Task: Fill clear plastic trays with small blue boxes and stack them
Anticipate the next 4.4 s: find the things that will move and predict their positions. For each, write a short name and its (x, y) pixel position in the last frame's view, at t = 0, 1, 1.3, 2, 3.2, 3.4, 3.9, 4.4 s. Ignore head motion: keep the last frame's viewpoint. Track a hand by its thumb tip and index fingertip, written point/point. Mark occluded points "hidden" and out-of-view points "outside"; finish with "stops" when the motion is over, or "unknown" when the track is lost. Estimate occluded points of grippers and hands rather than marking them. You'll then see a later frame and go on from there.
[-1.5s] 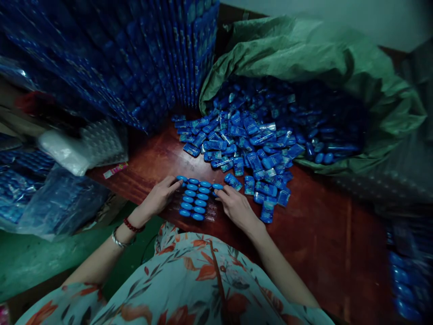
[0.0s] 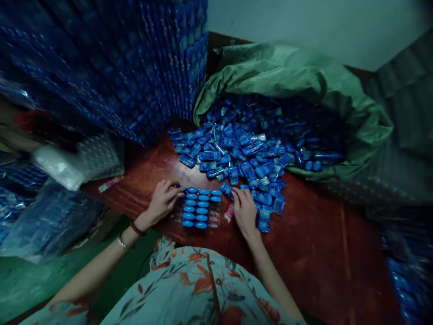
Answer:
small blue box: hidden (156, 197) (171, 204) (176, 190) (175, 184) stops
small blue box: (229, 191) (222, 208) (215, 207) (211, 200) (209, 195) stops
small blue box: hidden hidden hidden hidden (161, 202) (173, 203) (176, 200) (179, 195)
small blue box: hidden hidden hidden hidden (217, 207) (207, 210) (210, 208) (214, 199)
left hand: (179, 190)/(183, 187) (149, 201)/(148, 193) (166, 209)/(168, 203) (172, 202)/(181, 196) (162, 204)/(160, 200) (168, 208)/(176, 200) (169, 204)/(181, 197) (181, 177)/(183, 174)
right hand: (233, 193)/(230, 187) (225, 213)/(221, 207) (222, 210)/(217, 203) (214, 202)/(214, 194) (217, 216)/(217, 203) (217, 215)/(207, 206) (221, 211)/(213, 207) (225, 201)/(222, 202)

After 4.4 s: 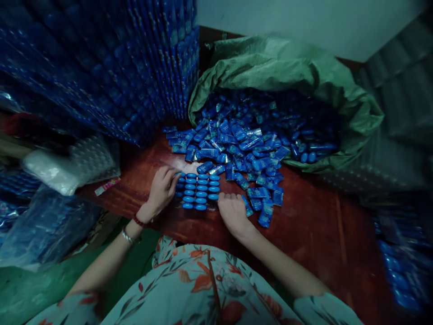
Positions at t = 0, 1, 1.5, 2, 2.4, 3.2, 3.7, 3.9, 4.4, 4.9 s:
small blue box: (213, 197) (214, 196) (202, 197) (208, 197) (212, 197) stops
small blue box: hidden (164, 172) (165, 200) (169, 195) hidden hidden hidden hidden (177, 193) (177, 193)
small blue box: hidden (217, 171) (217, 171) (217, 171) (218, 170) (219, 200) (214, 196) (213, 195) (213, 201) (213, 201)
small blue box: hidden hidden hidden hidden hidden hidden hidden hidden (220, 159) (157, 189)
small blue box: hidden hidden hidden hidden hidden hidden hidden hidden (227, 163) (222, 214)
left hand: (179, 176)/(181, 173) (161, 176)/(159, 169) (159, 204)/(167, 198) (169, 202)/(175, 202) (175, 190)/(173, 172) (188, 186)/(189, 171) (190, 187)/(191, 172) (188, 180)/(192, 168) (213, 165)/(216, 167) (156, 191)/(156, 186)
right hand: (224, 198)/(221, 199) (216, 199)/(211, 197) (209, 198)/(205, 194) (207, 201)/(204, 199) (226, 172)/(215, 166) (225, 205)/(220, 197) (211, 205)/(208, 208) (213, 203)/(211, 201) (225, 177)/(222, 171) (227, 216)/(223, 211)

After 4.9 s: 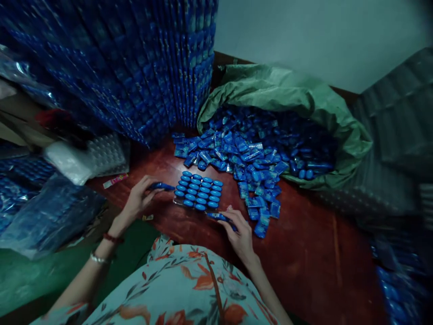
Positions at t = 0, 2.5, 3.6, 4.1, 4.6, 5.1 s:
clear plastic tray with blue boxes: (198, 192) (187, 135) hidden outside hidden hidden
right hand: (224, 220)/(221, 215) (218, 116)/(223, 95) unknown

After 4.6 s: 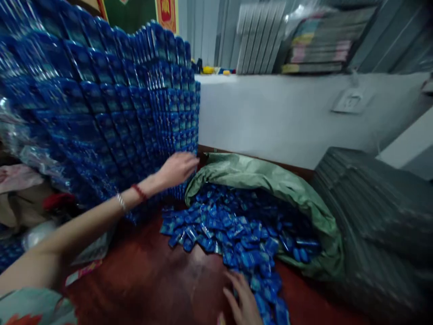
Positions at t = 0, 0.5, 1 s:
left hand: (195, 170)/(200, 164) (200, 269)/(196, 243) (136, 239)/(138, 229)

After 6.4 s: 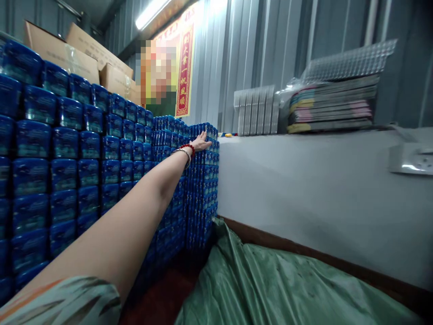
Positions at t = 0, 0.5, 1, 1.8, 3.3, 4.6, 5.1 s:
green woven sack: (284, 293) (284, 293) outside hidden hidden hidden hidden
left hand: (212, 143)/(207, 131) (208, 163)/(206, 148) outside outside unknown

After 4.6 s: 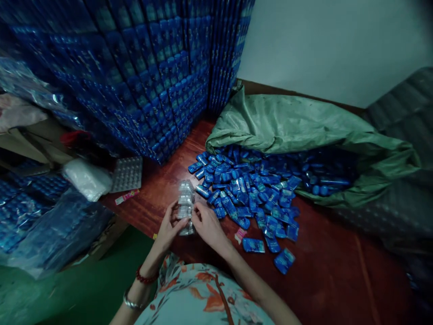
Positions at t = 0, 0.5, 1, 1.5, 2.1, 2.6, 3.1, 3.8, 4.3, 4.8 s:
stack of clear plastic trays: (185, 206) (166, 199) (163, 189) stops
empty clear plastic tray: hidden (198, 197) (212, 242) (210, 245) (210, 245) (210, 245) (211, 238) (208, 243) (211, 244) (212, 245)
small blue box: hidden hidden hidden hidden (197, 214) (200, 226) (201, 232) (201, 225) (208, 228) (211, 231)
small blue box: hidden hidden (218, 214) (217, 209) (232, 234) (224, 232) (218, 234) stops
left hand: (187, 217)/(179, 200) (154, 203)/(150, 194) (204, 224)/(208, 217) (207, 196)/(212, 189) (199, 210)/(196, 204) (195, 232)/(202, 224) (192, 242)/(203, 232) (200, 225)/(199, 224) (200, 237)/(212, 227) (204, 236)/(218, 229)
right hand: (195, 211)/(193, 215) (204, 213)/(201, 215) (216, 250)/(215, 250) (226, 212)/(219, 204) (231, 241)/(230, 231) (226, 238)/(222, 233) (223, 240)/(218, 231) (224, 237)/(218, 231) (226, 237)/(220, 233) (226, 235)/(221, 235)

